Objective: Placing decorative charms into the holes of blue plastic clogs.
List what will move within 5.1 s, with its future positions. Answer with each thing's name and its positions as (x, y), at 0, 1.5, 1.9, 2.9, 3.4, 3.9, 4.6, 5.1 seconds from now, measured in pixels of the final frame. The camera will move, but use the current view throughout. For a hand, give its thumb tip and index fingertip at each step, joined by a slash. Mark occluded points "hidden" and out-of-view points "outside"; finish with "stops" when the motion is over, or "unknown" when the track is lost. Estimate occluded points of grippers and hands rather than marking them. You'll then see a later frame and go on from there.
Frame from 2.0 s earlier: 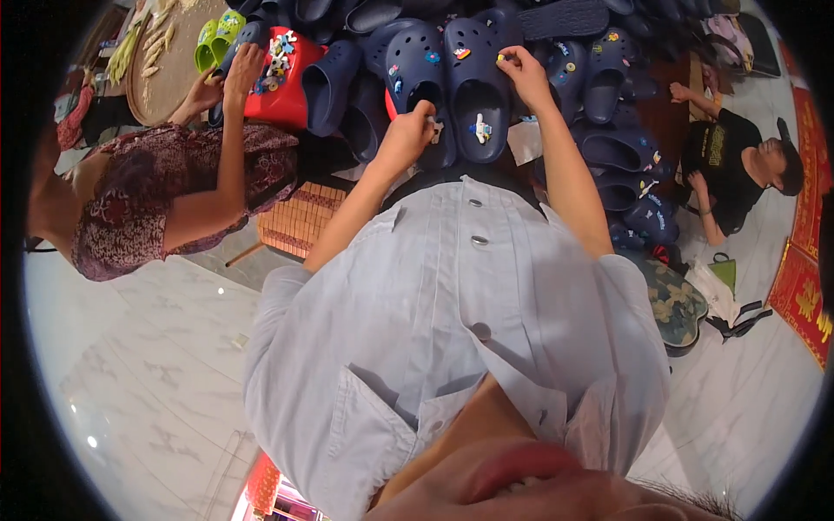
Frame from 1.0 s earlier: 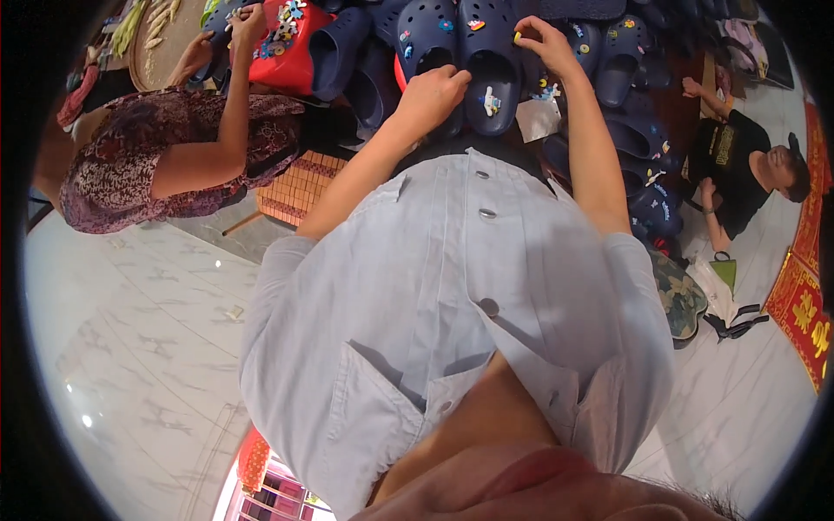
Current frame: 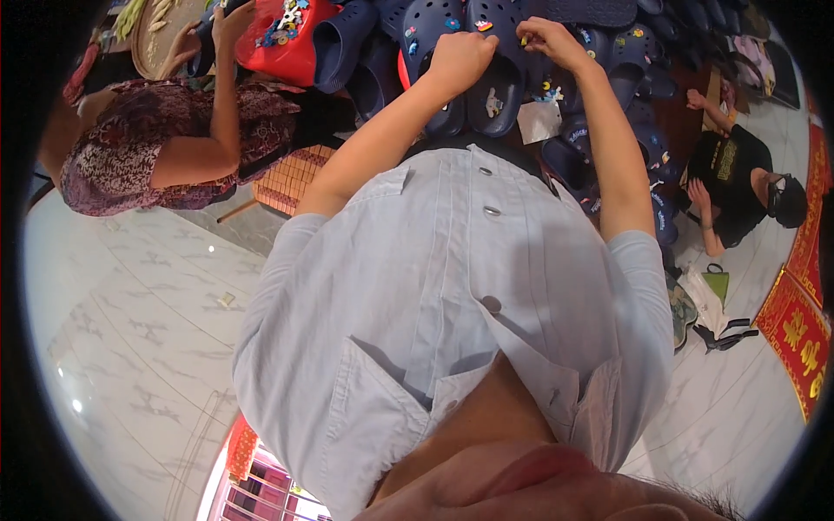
yellow Pac-Man charm: (524, 40) (490, 82) stops
pink cupcake charm: (483, 25) outside hidden hidden hidden hidden hidden (477, 86)
round blue charm: (452, 23) outside hidden hidden hidden (435, 103) stops
left hand: (490, 54)/(486, 49) outside outside (444, 46)/(424, 47) (448, 38)/(422, 36) (404, 14)/(392, 25) (396, 32)/(396, 32) (443, 89)/(432, 81)
right hand: (529, 47)/(520, 35) outside outside (508, 55)/(507, 46) (481, 85)/(487, 64) (425, 48)/(424, 8) (439, 29)/(430, 10) (679, 42)/(751, 79)

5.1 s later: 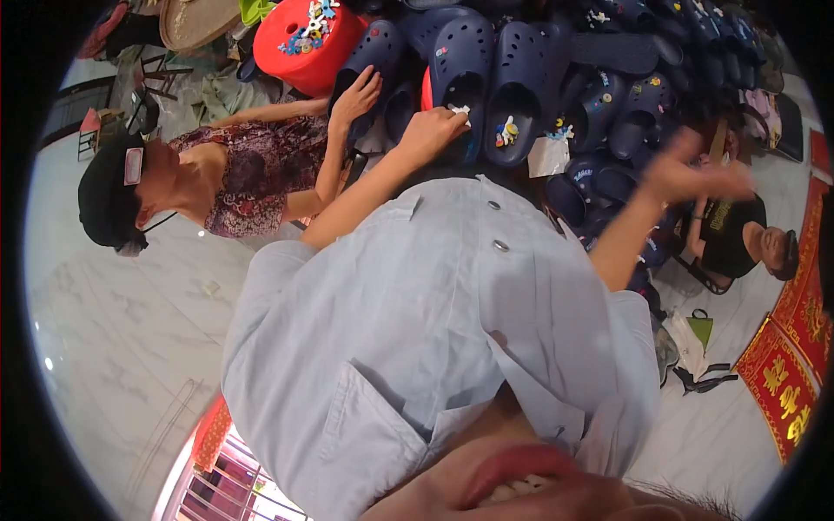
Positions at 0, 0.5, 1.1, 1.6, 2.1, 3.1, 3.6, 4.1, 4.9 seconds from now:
white cartoon figure charm: (460, 113) (454, 117) (454, 117) (455, 111) (456, 108) (458, 101) (440, 83) (462, 44) (513, 63)
white and blue cartoon figure charm: (508, 129) (508, 129) (508, 129) (508, 129) (507, 123) (505, 111) (529, 108) (558, 83) (546, 38)
left hand: (468, 133)/(460, 124) (442, 51)/(422, 52) (422, 53)/(419, 57) (457, 128)/(453, 122) (453, 119)/(462, 108) (457, 108)/(446, 97) (441, 88)/(433, 82) (467, 52)/(454, 45) (507, 84)/(516, 70)
right hand: (684, 129)/(744, 172) (557, 117)/(598, 90) (466, 94)/(467, 64) (551, 136)/(550, 127) (507, 139)/(499, 124) (513, 125)/(514, 115) (538, 118)/(535, 108) (571, 89)/(571, 82) (548, 44)/(551, 36)

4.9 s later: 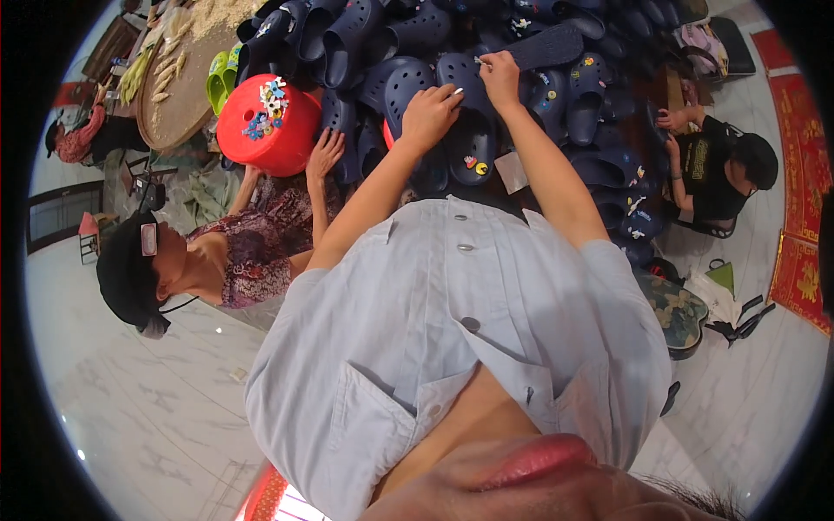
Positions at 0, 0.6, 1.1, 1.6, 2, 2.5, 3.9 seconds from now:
white and blue cartoon figure charm: (480, 60) (467, 64) (465, 67) (466, 65) (463, 63) (464, 67) (459, 60)
right hand: (482, 64)/(483, 57) (472, 78)/(463, 63) (467, 78)/(461, 69) (461, 66)/(467, 60) (461, 72)/(453, 47) (469, 74)/(448, 59) (456, 65)/(453, 56)

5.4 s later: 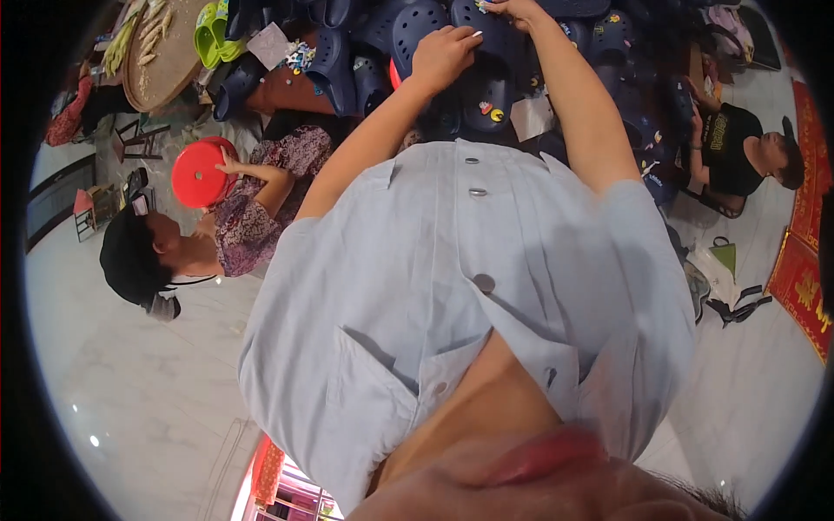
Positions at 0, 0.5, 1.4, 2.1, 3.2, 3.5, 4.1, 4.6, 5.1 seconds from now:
white cartoon figure charm: (477, 34) (476, 43) (465, 40) (468, 41) (409, 27) (395, 25) (394, 22) (399, 21) (403, 21)
left hand: (473, 55)/(482, 41) (469, 66)/(480, 49) (457, 60)/(468, 46) (467, 66)/(474, 48) (391, 28)/(391, 11) (395, 39)/(391, 15) (398, 22)/(393, 22) (405, 20)/(391, 13) (407, 22)/(398, 10)
right hand: (481, 7)/outside (474, 16)/(479, 1) (457, 14)/(457, 2) (466, 11)/(469, 1) (439, 95)/(428, 76) (433, 90)/(434, 80) stops

